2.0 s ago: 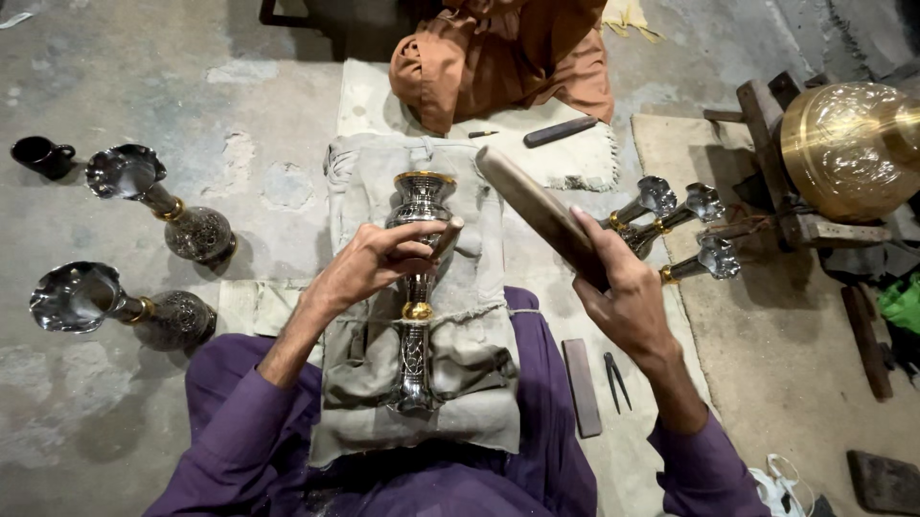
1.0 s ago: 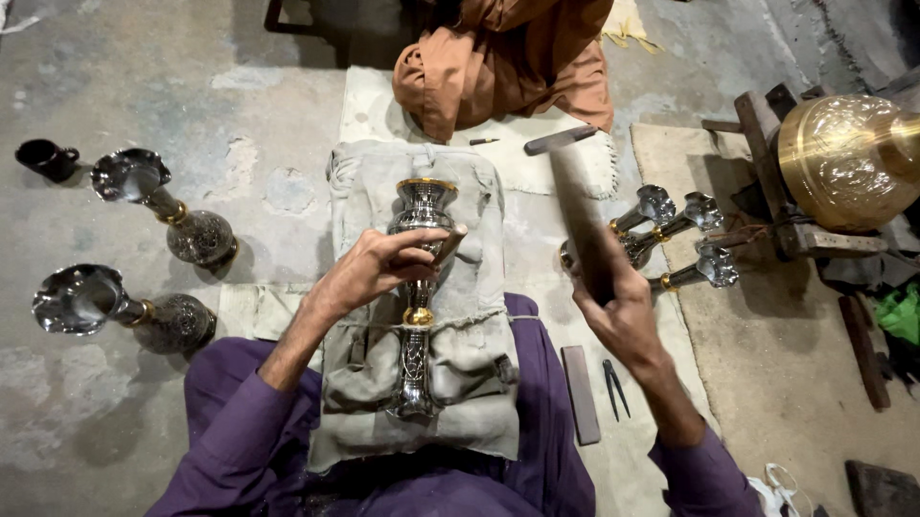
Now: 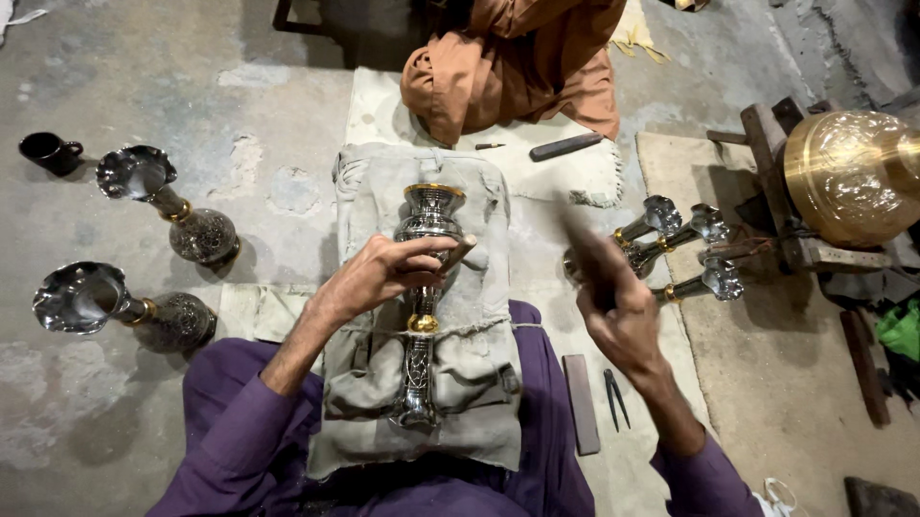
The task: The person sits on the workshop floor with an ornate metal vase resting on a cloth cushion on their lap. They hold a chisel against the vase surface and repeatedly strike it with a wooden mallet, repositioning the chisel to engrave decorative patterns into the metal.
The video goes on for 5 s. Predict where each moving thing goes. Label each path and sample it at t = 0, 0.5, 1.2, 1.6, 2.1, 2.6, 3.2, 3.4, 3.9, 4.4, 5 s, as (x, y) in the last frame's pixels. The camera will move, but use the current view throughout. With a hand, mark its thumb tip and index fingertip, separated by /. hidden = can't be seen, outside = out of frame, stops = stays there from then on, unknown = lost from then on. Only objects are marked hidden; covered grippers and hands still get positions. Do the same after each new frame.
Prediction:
wooden mallet stick: (588, 254) (570, 253) (551, 261) (582, 281) (588, 250) (580, 274) (545, 262) (577, 274) (573, 252) (584, 349) (530, 245)
small metal chisel: (456, 256) (456, 257) (458, 260) (455, 263) (458, 263) (452, 261) (450, 258) (452, 260) (449, 261) (403, 225) (439, 246)
left hand: (434, 284)/(456, 240) (431, 287)/(456, 240) (431, 287)/(456, 246) (432, 290)/(457, 248) (435, 291)/(459, 248) (434, 288)/(455, 247) (430, 285)/(453, 244) (430, 286)/(451, 245) (429, 287)/(449, 244) (405, 259)/(399, 209) (428, 273)/(436, 229)
right hand: (589, 284)/(605, 229) (590, 280)/(593, 231) (584, 283)/(574, 242) (576, 295)/(565, 245) (567, 286)/(574, 247) (567, 292)/(554, 246) (586, 285)/(566, 243) (568, 290)/(561, 236) (576, 274)/(581, 216) (498, 377)/(524, 355) (545, 287)/(554, 235)

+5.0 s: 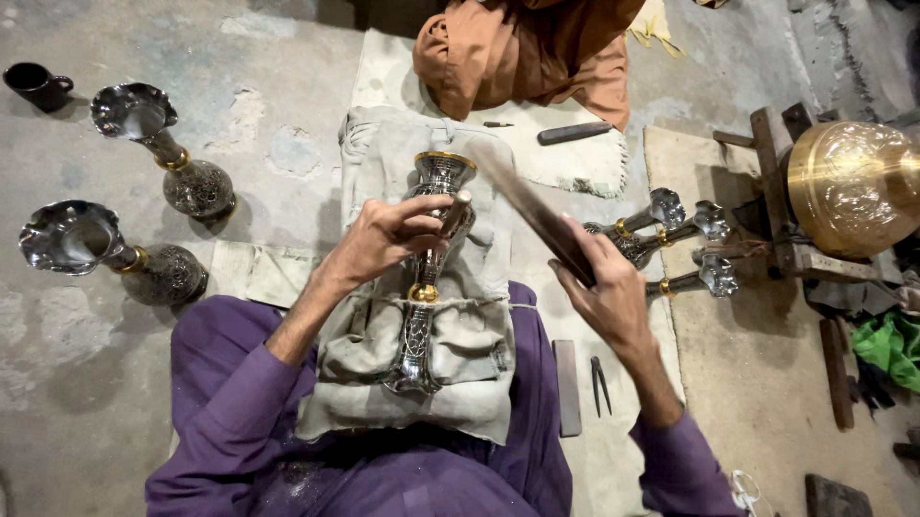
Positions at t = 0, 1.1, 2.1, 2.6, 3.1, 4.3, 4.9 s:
wooden mallet stick: (543, 223) (590, 207) (556, 210) (556, 214) (566, 220) (599, 198) (555, 224)
right hand: (554, 267)/(570, 215) (593, 244)/(585, 182) (597, 240)/(584, 197) (593, 246)/(591, 205) (609, 257)/(595, 208) (602, 246)/(628, 188) (607, 253)/(585, 206)

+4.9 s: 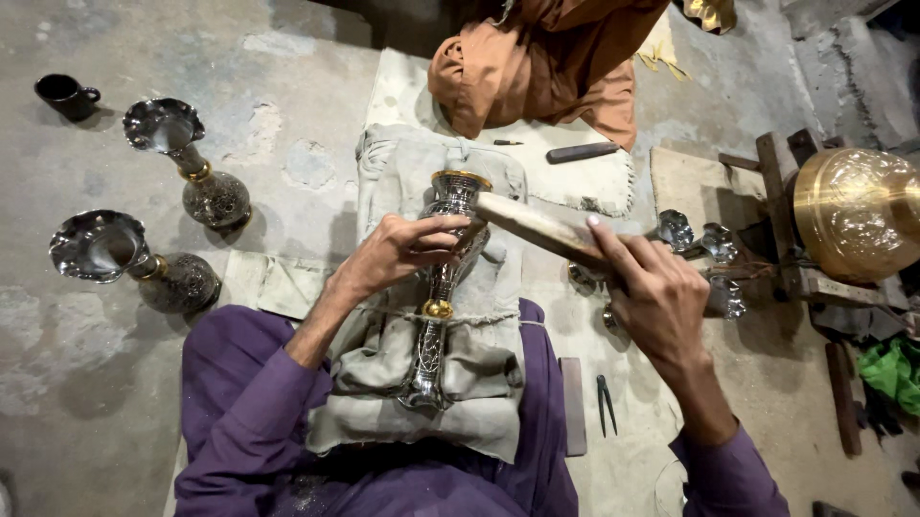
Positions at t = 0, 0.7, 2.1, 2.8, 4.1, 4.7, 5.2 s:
wooden mallet stick: (568, 241) (617, 218) (564, 240) (578, 220) (591, 226) (559, 238) (591, 226)
right hand: (619, 272)/(598, 225) (607, 259)/(637, 205) (613, 269)/(591, 226) (615, 271)/(622, 206) (601, 271)/(597, 218) (602, 265)/(586, 225) (603, 266)/(607, 213)

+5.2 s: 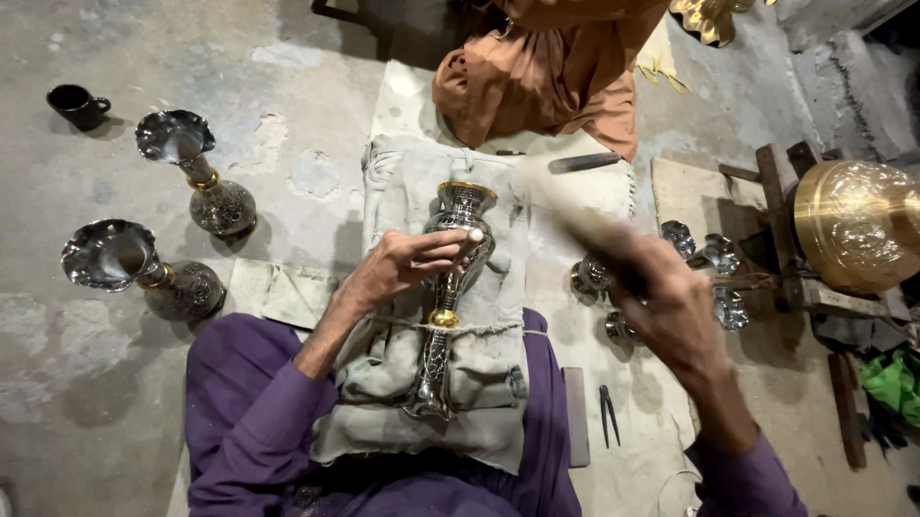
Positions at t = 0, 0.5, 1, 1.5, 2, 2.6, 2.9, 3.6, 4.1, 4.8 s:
wooden mallet stick: (597, 237) (589, 231) (566, 239) (641, 320) (560, 252) (578, 250) (572, 253) (616, 232) (589, 244) (580, 265)
right hand: (608, 277)/(612, 224) (612, 262)/(616, 204) (606, 266)/(581, 222) (543, 360)/(562, 331) (564, 306)/(584, 256) (603, 283)/(609, 241) (609, 282)/(606, 240) (613, 280)/(617, 236) (620, 283)/(626, 234) (623, 306)/(601, 250)

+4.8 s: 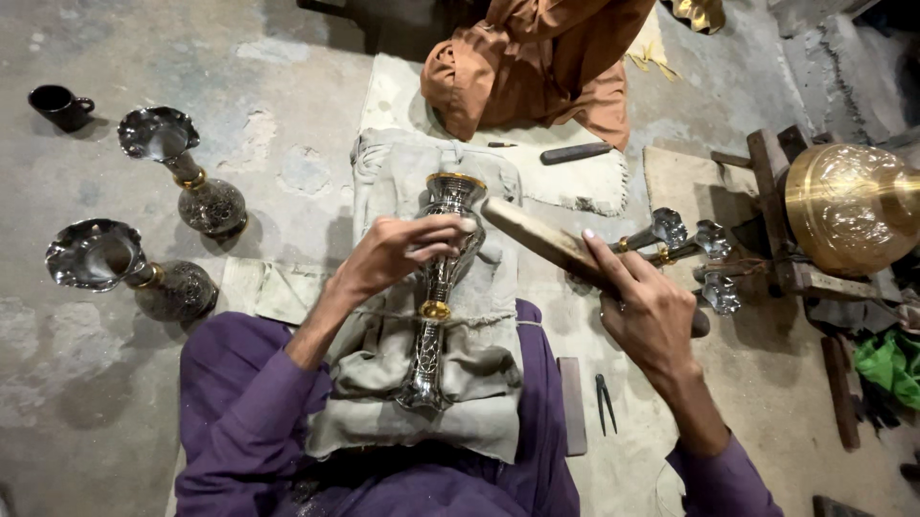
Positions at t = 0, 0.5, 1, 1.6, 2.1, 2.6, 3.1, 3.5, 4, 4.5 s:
wooden mallet stick: (572, 254) (548, 247) (559, 229) (584, 219) (598, 241) (548, 252) (553, 232) (567, 212) (527, 216) (546, 203)
right hand: (616, 294)/(593, 238) (585, 286)/(572, 234) (603, 251)/(596, 212) (607, 264)/(616, 208) (603, 273)/(605, 233) (598, 287)/(579, 231) (602, 263)/(596, 213) (578, 248)/(592, 194) (583, 268)/(568, 202) (561, 245)/(578, 200)

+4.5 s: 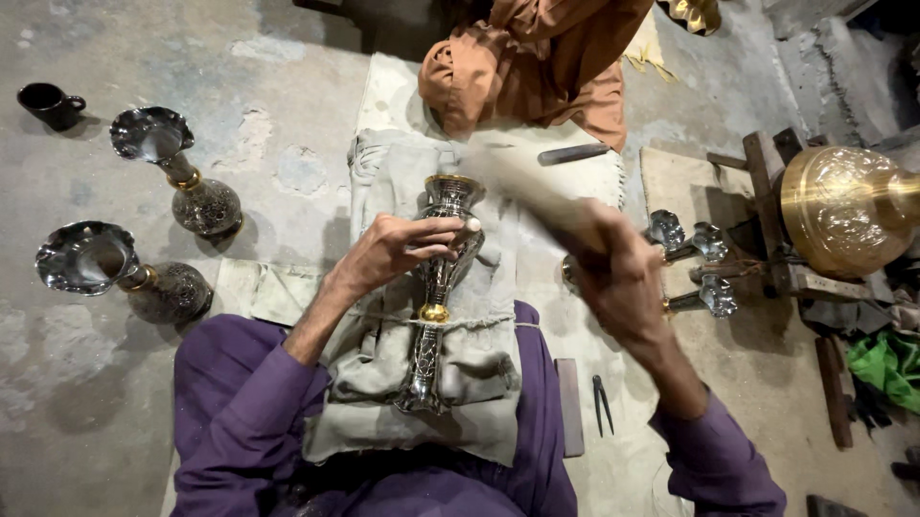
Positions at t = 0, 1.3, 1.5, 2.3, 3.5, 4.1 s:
wooden mallet stick: (546, 205) (502, 218) (571, 194) (507, 209) (551, 276) (525, 231)
right hand: (562, 248)/(579, 203) (556, 250)/(554, 214) (559, 249)/(569, 209) (570, 249)/(557, 203) (520, 328)/(528, 306) (570, 267)/(587, 221)

